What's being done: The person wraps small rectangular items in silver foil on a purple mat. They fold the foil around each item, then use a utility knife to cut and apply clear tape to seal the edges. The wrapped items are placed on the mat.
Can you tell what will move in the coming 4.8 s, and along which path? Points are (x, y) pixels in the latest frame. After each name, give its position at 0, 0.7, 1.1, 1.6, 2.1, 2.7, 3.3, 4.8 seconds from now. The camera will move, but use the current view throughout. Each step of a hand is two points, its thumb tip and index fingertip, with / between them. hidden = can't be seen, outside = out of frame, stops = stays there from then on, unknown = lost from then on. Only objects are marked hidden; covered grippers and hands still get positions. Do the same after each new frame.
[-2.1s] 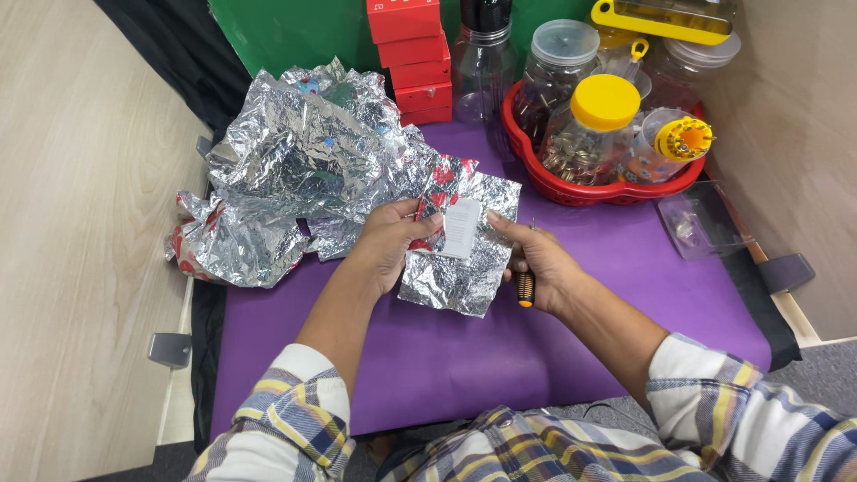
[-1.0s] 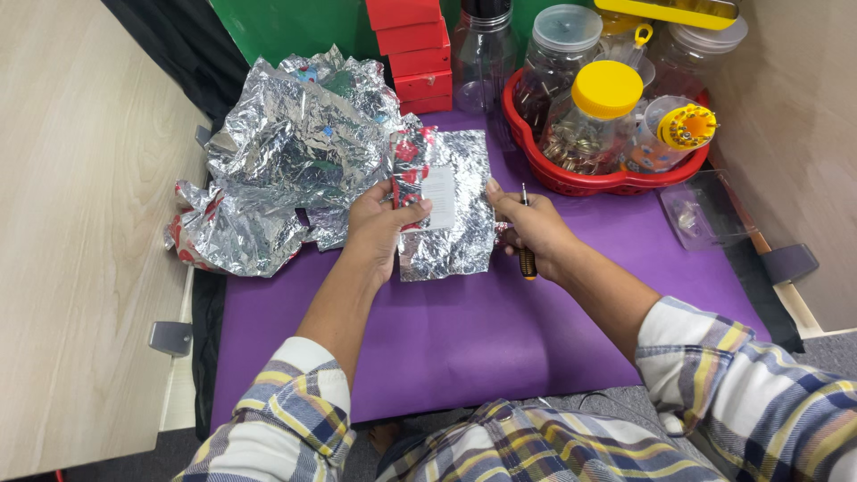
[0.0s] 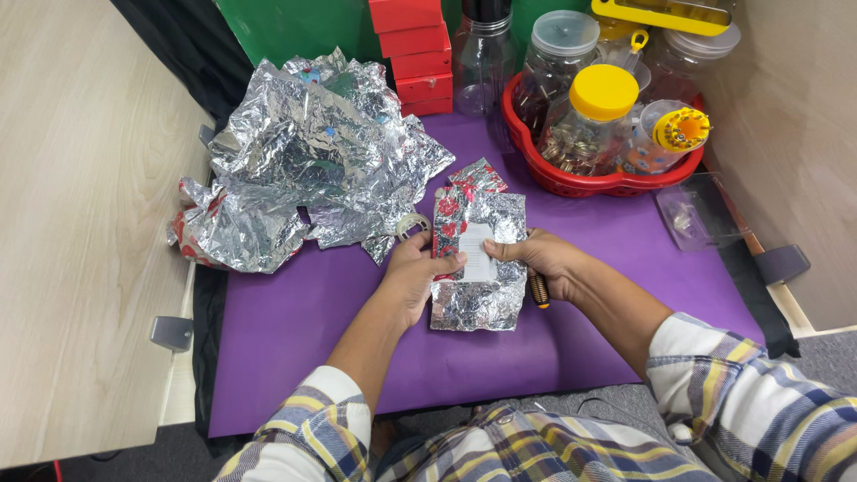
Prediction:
silver foil sheet with red print: (477, 257) (483, 262) (491, 267) (492, 282) (489, 292) (489, 288) (486, 284) (476, 260)
small white rectangular box: (475, 252) (481, 257) (491, 258) (484, 266) (480, 274) (478, 276) (483, 272) hidden
orange and black utility knife: (537, 281) (544, 279) (530, 227) (492, 232) (516, 249) (509, 269) (507, 266) hidden
left hand: (462, 259)/(453, 235) (465, 260)/(464, 251) (484, 271)/(478, 276) (466, 266)/(458, 207) (467, 274)/(466, 257) (472, 294)/(469, 264) (468, 310)/(465, 269) (461, 243)/(441, 239)
right hand: (483, 245)/(479, 246) (491, 253)/(503, 251) (495, 253)/(510, 249) (484, 266)/(491, 249) (498, 279)/(503, 268) (504, 281)/(506, 271) (507, 275)/(501, 264) (490, 301)/(504, 262)

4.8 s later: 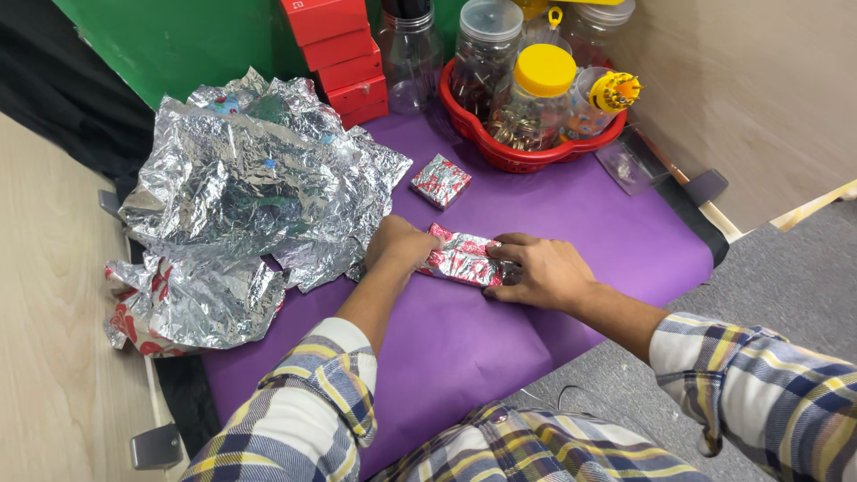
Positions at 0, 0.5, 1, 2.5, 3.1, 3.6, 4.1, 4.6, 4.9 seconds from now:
silver foil sheet with red print: (463, 258) (488, 250) (492, 251) (478, 233) (474, 234) (468, 238) (489, 259) stops
orange and black utility knife: hidden hidden hidden hidden hidden (502, 252) (495, 243) (487, 232) (491, 184)
roll of clear tape: (409, 238) (409, 238) (409, 238) (409, 238) (409, 238) (412, 228) (395, 212) (456, 197) (464, 190)
left hand: (444, 245)/(420, 245) (477, 254)/(480, 230) (477, 266)/(476, 243) (462, 275)/(473, 260) (462, 280)/(473, 266) (404, 252)/(394, 227) (401, 231)/(385, 223) (446, 227)/(435, 206) (432, 213)/(419, 196)
right hand: (490, 295)/(491, 253) (488, 277)/(489, 237) (510, 268)/(491, 242) (507, 263)/(496, 258) (501, 274)/(485, 250) (498, 257)/(483, 237) (491, 227)/(482, 204) (435, 187)/(430, 198) (440, 198)/(439, 200)

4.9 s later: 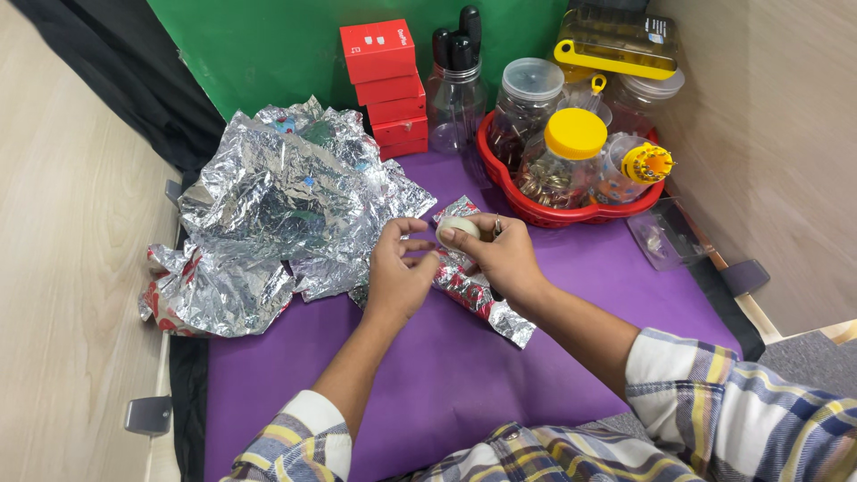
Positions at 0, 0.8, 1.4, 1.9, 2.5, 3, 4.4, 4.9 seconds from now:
orange and black utility knife: (497, 230) hidden hidden hidden (490, 254) hidden (521, 235) (512, 256)
roll of clear tape: (457, 233) (468, 243) (452, 250) (448, 261) (447, 252) (464, 285) (461, 274) (461, 278)
left hand: (437, 248)/(429, 230) (452, 225)/(455, 240) (449, 233)/(448, 235) (446, 240)/(442, 247) (440, 226)/(437, 232) (461, 230)/(455, 229) (479, 256)/(473, 211) (472, 237)/(463, 205)
right hand: (446, 235)/(447, 237) (460, 250)/(460, 234) (447, 262)/(458, 268) (445, 272)/(453, 273) (446, 247)/(478, 284) (456, 246)/(467, 238) (474, 225)/(473, 225) (469, 220)/(470, 220)

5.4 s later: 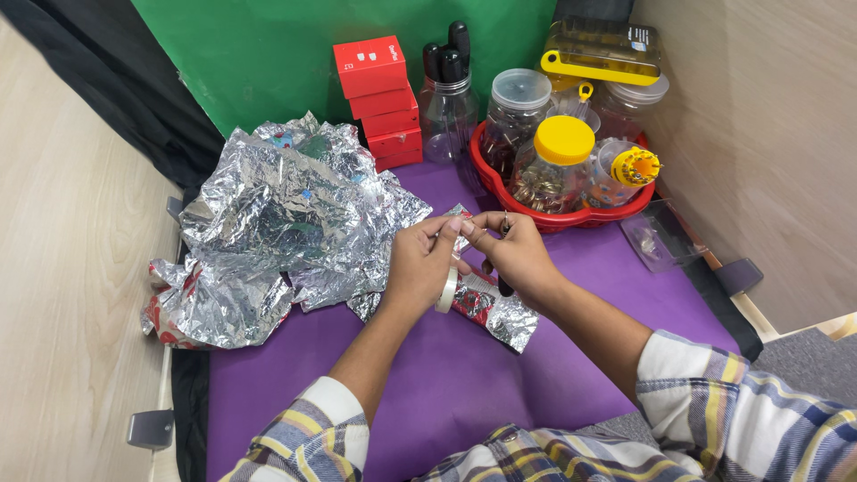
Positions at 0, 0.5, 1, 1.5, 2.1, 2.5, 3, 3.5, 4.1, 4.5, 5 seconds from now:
orange and black utility knife: (505, 268) (503, 279) (503, 279) (510, 263) (505, 266) (501, 274) (484, 266) (485, 265) (491, 266) (518, 248) (521, 248)
roll of clear tape: (447, 289) (438, 298) (451, 298) (448, 263) (459, 285) (443, 265) (443, 240) (456, 244) (472, 249) (482, 252) (483, 267)
left hand: (458, 222)/(470, 225) (442, 227)/(445, 233) (440, 229)/(454, 228) (406, 205)/(436, 194) (451, 217)/(452, 224) (423, 198)/(422, 205) (429, 189)/(429, 198) (447, 192)/(448, 200) (465, 210)/(468, 220) (422, 189)/(442, 191) (423, 191)/(459, 196)
right hand: (460, 225)/(461, 239) (456, 238)/(453, 246) (460, 235)/(454, 246) (472, 220)/(458, 215) (453, 223)/(456, 232) (473, 230)/(471, 230) (449, 231)/(443, 232) (458, 226)/(453, 230) (462, 225)/(463, 238) (487, 203)/(480, 204) (479, 204)/(478, 210)

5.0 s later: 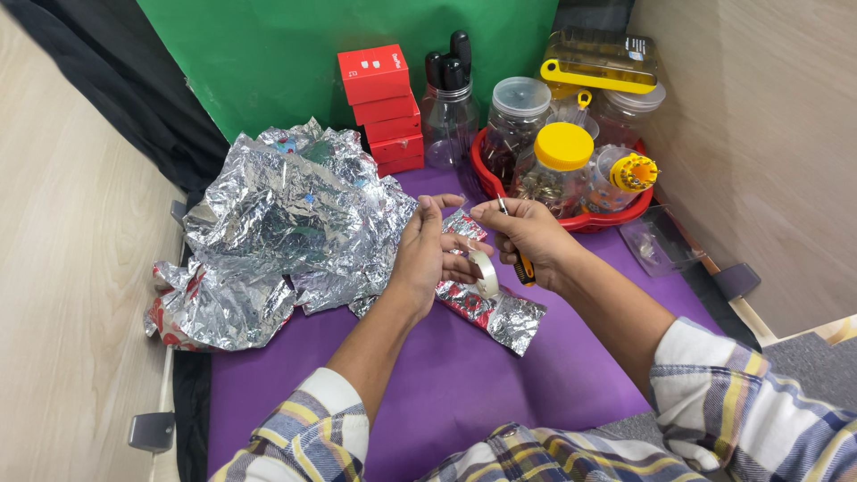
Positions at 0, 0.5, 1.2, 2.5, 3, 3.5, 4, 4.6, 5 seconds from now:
silver foil sheet with red print: (487, 309) (487, 309) (463, 298) (479, 299) (483, 306) (477, 309) (472, 309) stops
orange and black utility knife: (520, 254) (517, 273) (493, 272) (500, 255) (499, 258) (497, 270) (487, 278) (490, 285) (510, 296)
roll of clear tape: (482, 273) hidden hidden (366, 290) stops
left hand: (422, 198)/(458, 203) (422, 237)/(402, 220) (401, 311)/(403, 282) (472, 342)/(486, 290) (476, 344)/(483, 307) (479, 339)/(472, 310) (478, 341)/(465, 306) (476, 343)/(466, 295) (464, 332)/(459, 313)
right hand: (478, 211)/(477, 217) (474, 245)/(475, 235) (483, 289)/(481, 247) (494, 265)/(498, 235) (492, 269)/(504, 236) (478, 285)/(496, 250) (477, 292)/(488, 258) (481, 297)/(490, 262) (477, 281)/(485, 287)

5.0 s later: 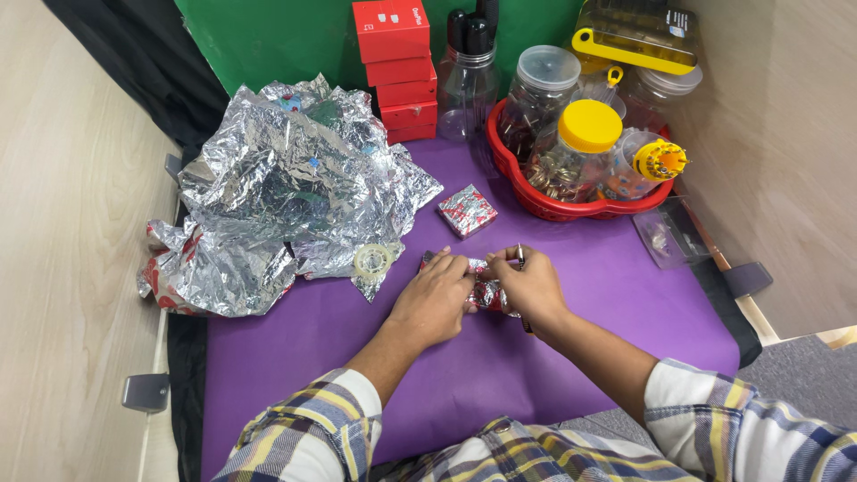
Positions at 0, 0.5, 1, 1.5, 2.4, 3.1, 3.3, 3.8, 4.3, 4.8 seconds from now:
silver foil sheet with red print: (485, 285) (479, 280) (482, 278) (485, 278) (487, 287) (486, 288) (472, 283) (481, 273) (470, 267) (474, 267)
orange and black utility knife: (521, 274) (516, 312) (514, 319) (518, 273) (494, 253) (487, 242) (488, 272) hidden hidden hidden
roll of clear tape: (374, 261) (374, 261) (374, 261) (374, 261) (374, 261) (374, 261) (374, 261) (374, 261) (369, 259) (357, 249)
left hand: (471, 308)/(467, 289) (467, 309)/(465, 288) (469, 307)/(467, 285) (469, 303)/(470, 286) (474, 312)/(470, 288) (471, 312)/(460, 286) (467, 314)/(457, 287) (473, 297)/(466, 262) (388, 278)/(372, 257) (355, 252)/(350, 255)
right hand: (488, 257)/(496, 264) (491, 266)/(489, 277) (491, 273)/(491, 282) (491, 285)/(506, 300) (481, 269)/(495, 260) (479, 263)/(490, 254) (481, 291)/(494, 280) (490, 306)/(493, 255) (476, 281)/(478, 254) (454, 269)/(458, 248)

